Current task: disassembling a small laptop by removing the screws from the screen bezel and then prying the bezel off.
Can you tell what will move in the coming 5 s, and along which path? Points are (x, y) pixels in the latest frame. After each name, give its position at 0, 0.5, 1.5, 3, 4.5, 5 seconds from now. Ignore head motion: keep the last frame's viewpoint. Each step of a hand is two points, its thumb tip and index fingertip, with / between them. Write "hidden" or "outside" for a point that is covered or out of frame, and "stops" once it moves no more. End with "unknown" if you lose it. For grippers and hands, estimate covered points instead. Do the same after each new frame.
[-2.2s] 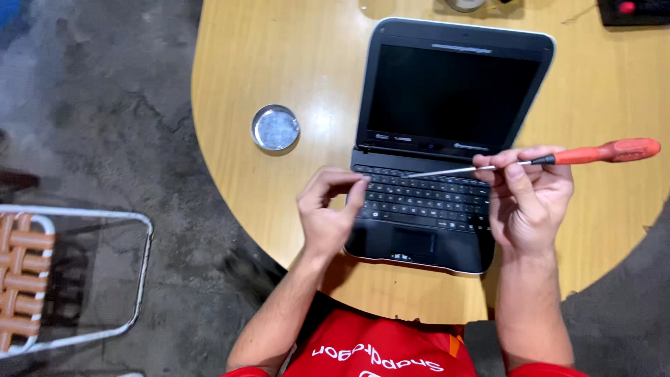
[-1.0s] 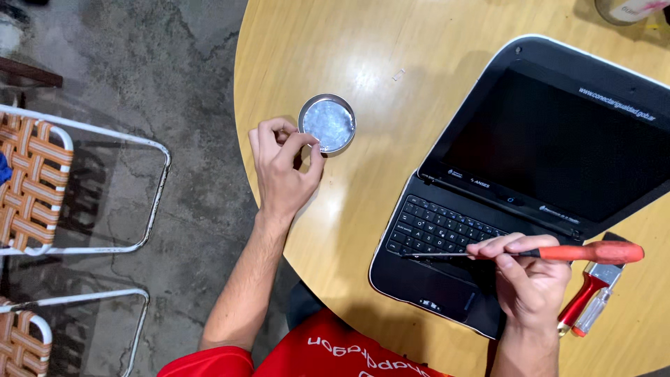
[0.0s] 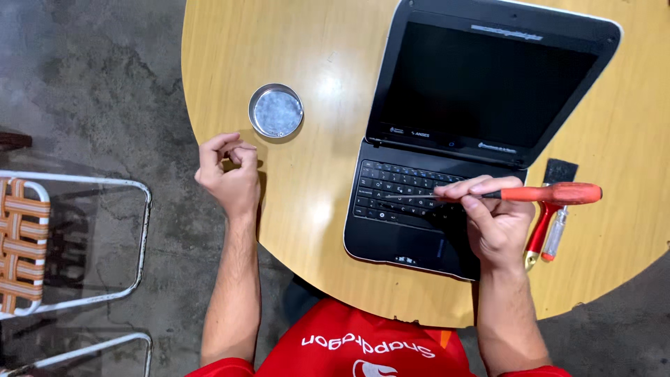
orange-handled screwdriver: (511, 194) (558, 255) (659, 263) (495, 72) (375, 30) (360, 66)
left hand: (240, 147)/(239, 137) (372, 230)/(361, 194) (376, 231)/(368, 200) (568, 187)/(632, 171) (388, 69)/(332, 37) (390, 30)/(319, 58)
right hand: (465, 199)/(476, 193) (498, 219)/(510, 218) (610, 219)/(633, 218) (433, 49)/(461, 48) (438, 41)/outside (385, 31)/(414, 12)

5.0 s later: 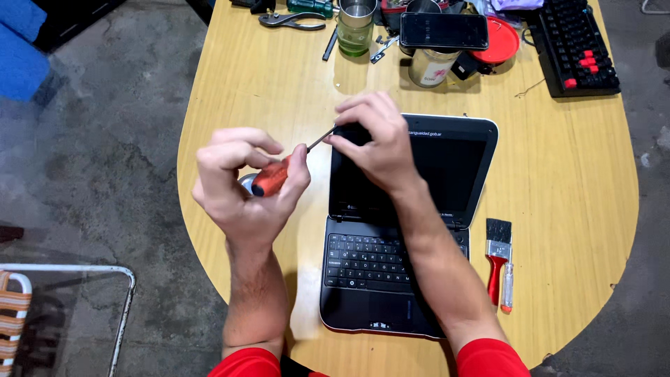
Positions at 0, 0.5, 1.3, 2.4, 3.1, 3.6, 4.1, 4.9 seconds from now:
orange-handled screwdriver: (287, 168) (295, 168) (303, 167) (316, 173) (313, 168) (199, 226) (95, 356) (89, 350)
left hand: (306, 145)/(257, 166) (321, 173)/(312, 158) (324, 174)/(321, 155) (344, 150)/(321, 158) (331, 144)/(320, 151) (262, 197)/(211, 209) (145, 321)/(121, 337) (140, 322)/(119, 335)
right hand: (323, 135)/(340, 123) (332, 131)/(345, 131) (331, 135)/(322, 129) (326, 138)/(330, 137) (331, 141)/(331, 124) (392, 124)/(389, 124) (260, 232)/(250, 222) (249, 232)/(248, 227)

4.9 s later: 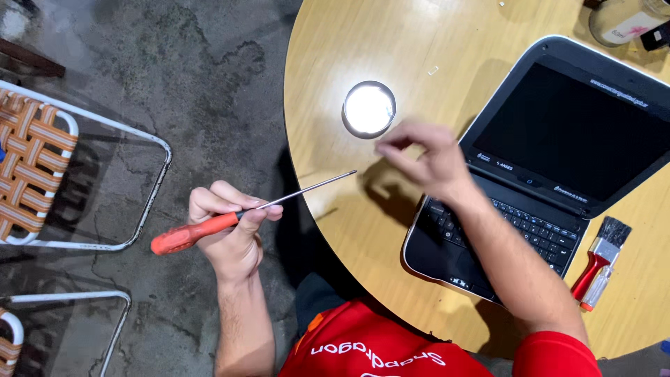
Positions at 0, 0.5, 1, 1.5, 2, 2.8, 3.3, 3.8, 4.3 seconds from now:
orange-handled screwdriver: (226, 220) (225, 217) (330, 245) (629, 362) (590, 357) (657, 310) outside outside outside
black screen bezel: (620, 88) (620, 88) (620, 88) (620, 88) (620, 88) (620, 88) (620, 88) (620, 88) (641, 97)
left hand: (261, 206)/(233, 212) (258, 206)/(230, 211) (362, 256)/(348, 237) (603, 363)/(625, 340) (567, 354)/(574, 339) (549, 271)/(565, 264) (502, 212)/(529, 184) (514, 196)/(545, 169) (508, 189)/(531, 173)
right hand: (376, 149)/(376, 143) (381, 129)/(382, 125) (508, 152)/(507, 157) outside outside (635, 310)/(647, 304) (649, 282)/outside (527, 205)/(563, 180) (508, 196)/(545, 179)

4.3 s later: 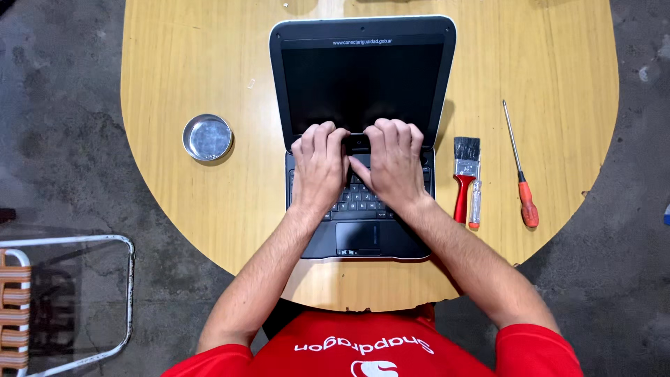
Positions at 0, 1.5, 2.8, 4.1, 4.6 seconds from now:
small black laptop: (359, 155) (359, 155) (357, 159) (357, 167) (357, 169)
black screen bezel: (362, 39) (363, 45) (363, 45) (364, 56) (367, 57)
left hand: (344, 153)/(347, 133) (333, 136)/(322, 141) (289, 127)/(264, 55) (348, 211)/(350, 188) (353, 211)/(361, 188)
right hand: (349, 159)/(366, 132) (331, 153)/(368, 137) (432, 81)/(445, 29) (412, 68)/(413, 31) (419, 53)/(405, 32)

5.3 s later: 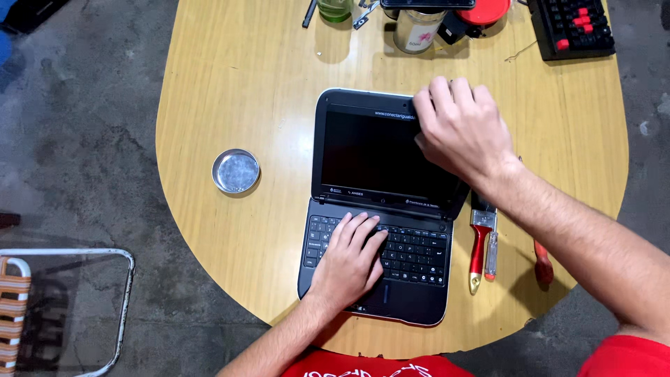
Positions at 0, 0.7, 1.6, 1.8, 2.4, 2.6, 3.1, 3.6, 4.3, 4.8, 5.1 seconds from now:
black screen bezel: (398, 110) (401, 113) (399, 113) (401, 116) (403, 119) (403, 125) (386, 116) (405, 115) (408, 117) (407, 115) (412, 112)
left hand: (378, 254)/(387, 231) (378, 255)/(387, 231) (376, 256)/(384, 231) (376, 255)/(384, 231) (377, 256)/(385, 232) (378, 255)/(385, 234) (318, 175)/(312, 168) (316, 174)/(312, 172) (315, 183)/(311, 181) (317, 182)/(312, 178) (320, 190)/(313, 178)
right hand: (433, 103)/(432, 95) (370, 113)/(363, 100) (325, 110)/(318, 93) (318, 110)/(321, 99) (303, 117)/(311, 110) (300, 121)/(301, 119) (378, 142)/(376, 97) (448, 201)/(461, 179) (450, 206)/(462, 188) (454, 202)/(463, 187) (457, 205)/(465, 194)

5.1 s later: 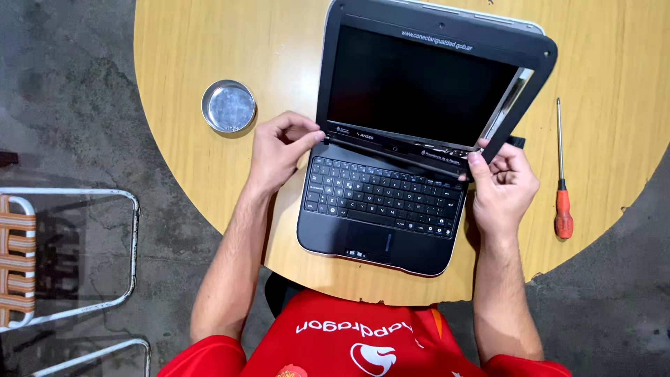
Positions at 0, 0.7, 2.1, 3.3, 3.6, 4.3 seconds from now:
black screen bezel: (438, 36) (428, 66) (439, 40) (436, 38) stops
left hand: (321, 132)/(314, 118) (318, 142)/(311, 110) (327, 148)/(315, 117) (314, 140)/(309, 133) (298, 142)/(304, 130) (325, 87)/(313, 67)
right hand: (476, 154)/(487, 142) (440, 176)/(455, 163) (445, 169)/(467, 149) (326, 154)/(331, 122) (313, 139)/(327, 123) (322, 129)/(333, 119)

